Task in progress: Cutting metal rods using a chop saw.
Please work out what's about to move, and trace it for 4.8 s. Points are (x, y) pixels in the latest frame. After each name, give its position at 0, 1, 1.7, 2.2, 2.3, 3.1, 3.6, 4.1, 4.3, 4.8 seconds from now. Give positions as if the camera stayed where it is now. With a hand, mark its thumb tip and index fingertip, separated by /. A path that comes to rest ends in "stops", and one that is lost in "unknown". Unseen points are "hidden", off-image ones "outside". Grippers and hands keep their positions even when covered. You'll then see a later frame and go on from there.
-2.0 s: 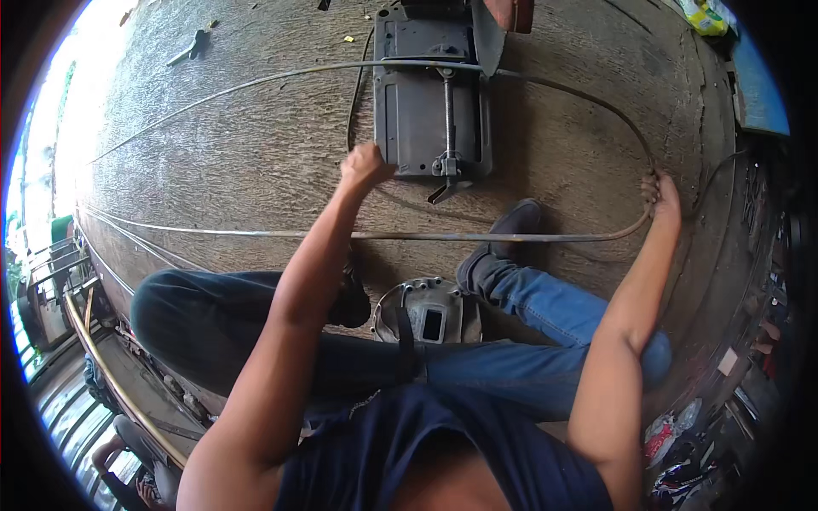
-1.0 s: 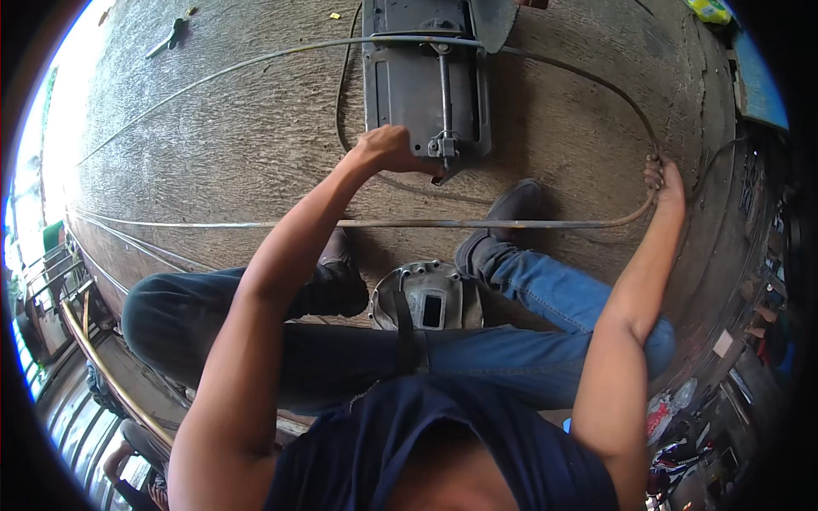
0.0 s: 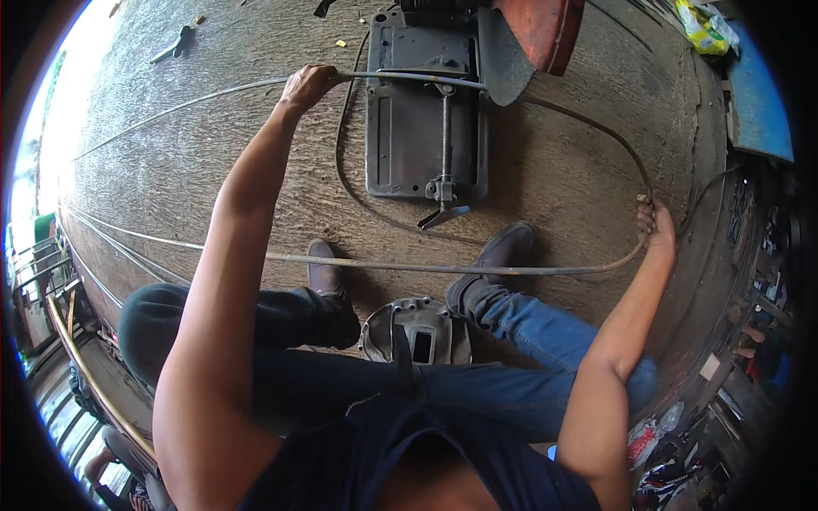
long U-bent metal rod: (435, 268) (440, 273) (442, 272) (437, 276) (435, 279) (430, 261) (424, 255) (405, 242) (400, 233) (415, 231)
left hand: (348, 78)/(334, 74) (421, 88)/(407, 85) (418, 85)/(393, 74) (314, 79)/(293, 85) (310, 81)/(292, 85) (309, 83)/(288, 79) (317, 68)/(297, 61) (263, 106)/(246, 99) (279, 144)/(262, 141) (343, 212)/(327, 194)
right hand: (652, 191)/(647, 200) (657, 192)/(651, 201) (656, 192)/(650, 200) (657, 194)/(649, 201) (658, 194)/(650, 201) (646, 181)/(641, 189) (632, 181)/(628, 190) (619, 186)/(614, 196) (613, 173)/(612, 181) (665, 197)/(662, 195)

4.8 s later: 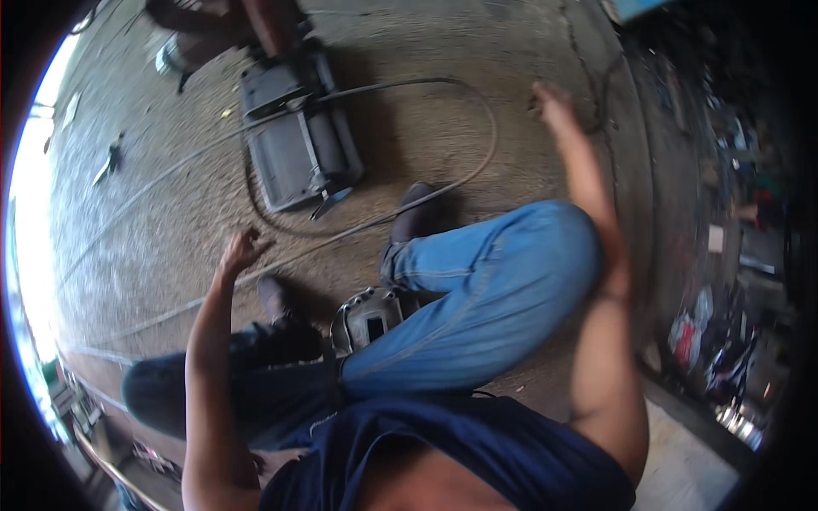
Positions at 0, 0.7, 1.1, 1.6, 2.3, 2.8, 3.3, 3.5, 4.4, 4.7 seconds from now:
long U-bent metal rod: (339, 238) (333, 250) (362, 256) (379, 272) (382, 260) (355, 266) (326, 273) (332, 272) (362, 272) (394, 268)
left hand: (271, 244)/(256, 237) (277, 276)/(274, 271) (337, 268)/(330, 264) (302, 280)/(295, 250) (274, 309)/(272, 289) (231, 267)/(237, 268) (148, 228)/(174, 230) (188, 240)/(192, 242) (284, 300)/(283, 298) (338, 286)/(336, 283)
right hand: (533, 89)/(536, 91) (503, 152)/(499, 163) (571, 148)/(570, 157) (597, 159)/(596, 163) (562, 191)/(549, 184) (526, 193)/(500, 186) (512, 190)/(490, 187) (514, 191)/(492, 187) (550, 196)/(531, 203) (593, 184)/(588, 191)

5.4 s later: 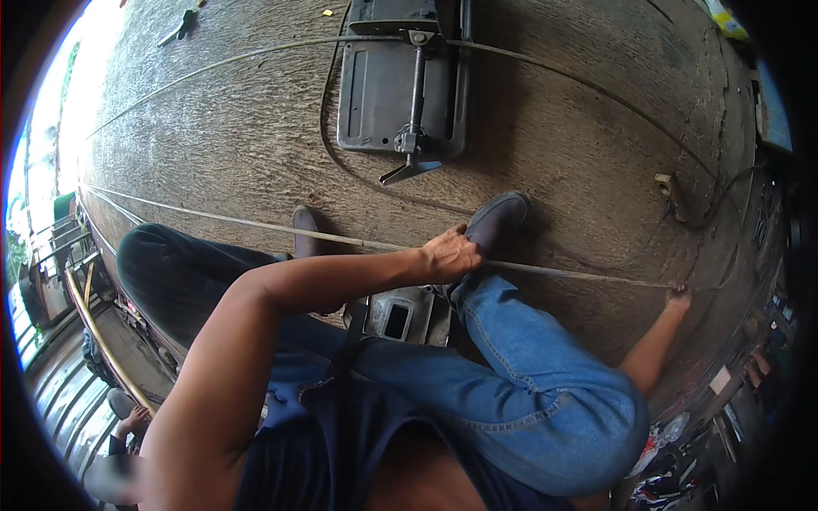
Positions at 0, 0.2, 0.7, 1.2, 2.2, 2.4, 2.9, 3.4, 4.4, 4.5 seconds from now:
long U-bent metal rod: (498, 264) (500, 270) (465, 261) (432, 256) (421, 266) (426, 268) (421, 265) (431, 231) (371, 243) (371, 243)
chop saw with red guard: (406, 70) (406, 70) (406, 70) (406, 70) (406, 70) (406, 70) (406, 70) (406, 70) (399, 48) (404, 50)
left hand: (463, 262)/(462, 266) (456, 270)/(460, 256) (352, 251)/(358, 237) (380, 258)/(387, 250) (313, 43)/(313, 42) (311, 42)/(313, 43) (272, 12)/(276, 6) unknown
right hand: (690, 282)/(686, 281) (679, 290)/(675, 287) (615, 280)/(604, 279) (638, 284)/(627, 287) (630, 291)/(617, 291) (630, 291)/(616, 290) (626, 283)/(614, 284) (660, 293)/(651, 281) (450, 361)/(449, 347) (336, 285)/(350, 276)

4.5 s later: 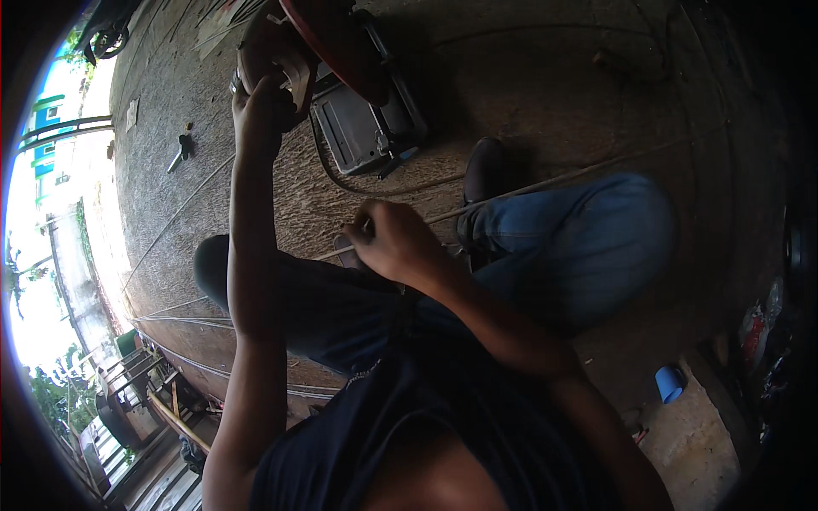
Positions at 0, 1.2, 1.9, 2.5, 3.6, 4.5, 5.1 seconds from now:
right hand: (354, 232)/(365, 227) (411, 147)/(400, 160) (397, 149)/(405, 164) (387, 172)/(405, 155) (391, 173)/(400, 155) (411, 159)/(413, 162) (384, 175)/(405, 149)

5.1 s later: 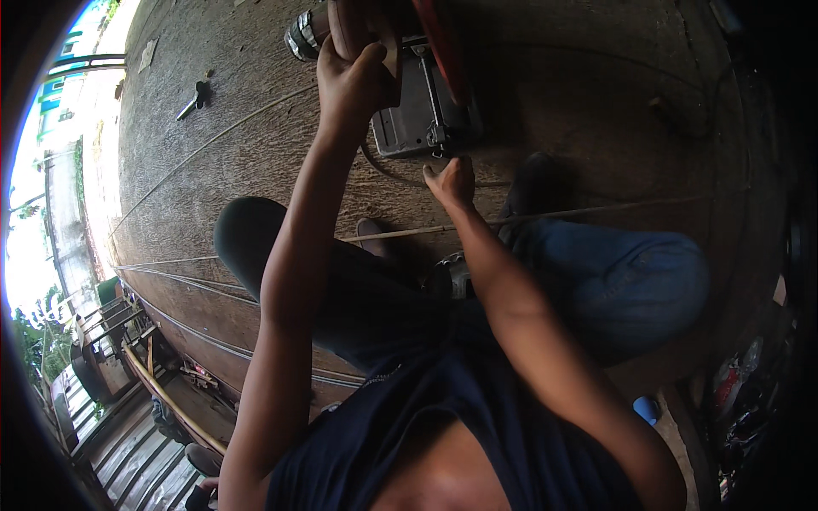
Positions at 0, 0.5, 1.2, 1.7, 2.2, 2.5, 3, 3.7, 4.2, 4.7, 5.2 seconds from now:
chop saw with red guard: (412, 70) (410, 69) (429, 71) (431, 66) (420, 71) (416, 73) (410, 72) (410, 74) (410, 73) (412, 69) (406, 48)
left hand: (377, 45)/(373, 34) (379, 48)/(368, 34) (371, 48)/(370, 42) (371, 51)/(370, 45) (374, 45)/(376, 46) (377, 46)/(375, 42) (371, 55)/(373, 52) (378, 43)/(376, 33) (377, 46)/(378, 39) (376, 37)/(372, 43) outside/(350, 9)
right hand: (428, 166)/(454, 144) (457, 141)/(435, 142) (427, 160)/(452, 140) (427, 158)/(448, 141) (442, 147)/(429, 150) (471, 119)/(474, 132) (480, 123)/(486, 123) (428, 164)/(447, 149) (451, 144)/(442, 146) (453, 150)/(439, 155) outside

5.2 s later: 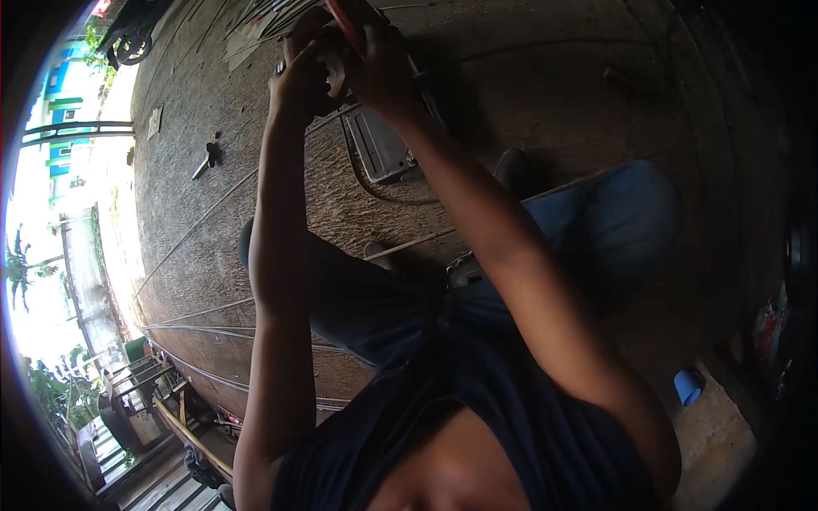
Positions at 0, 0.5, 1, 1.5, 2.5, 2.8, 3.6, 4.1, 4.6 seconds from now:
chop saw with red guard: (364, 83) (354, 66) (358, 66) (367, 51) (364, 86) (364, 88) stops
left hand: (318, 48)/(319, 62) (297, 36)/(308, 9) (310, 48)/(319, 10) (303, 38)/(316, 11) (320, 55)/(324, 59) (312, 59)/(319, 66) (324, 68)/(329, 80) stops
right hand: (341, 46)/(367, 20) (312, 12)/outside (315, 16)/outside outside (347, 48)/(361, 34) (357, 57)/(371, 44) (365, 65)/(377, 56) (366, 66)/(375, 61) (364, 66)/(373, 50)

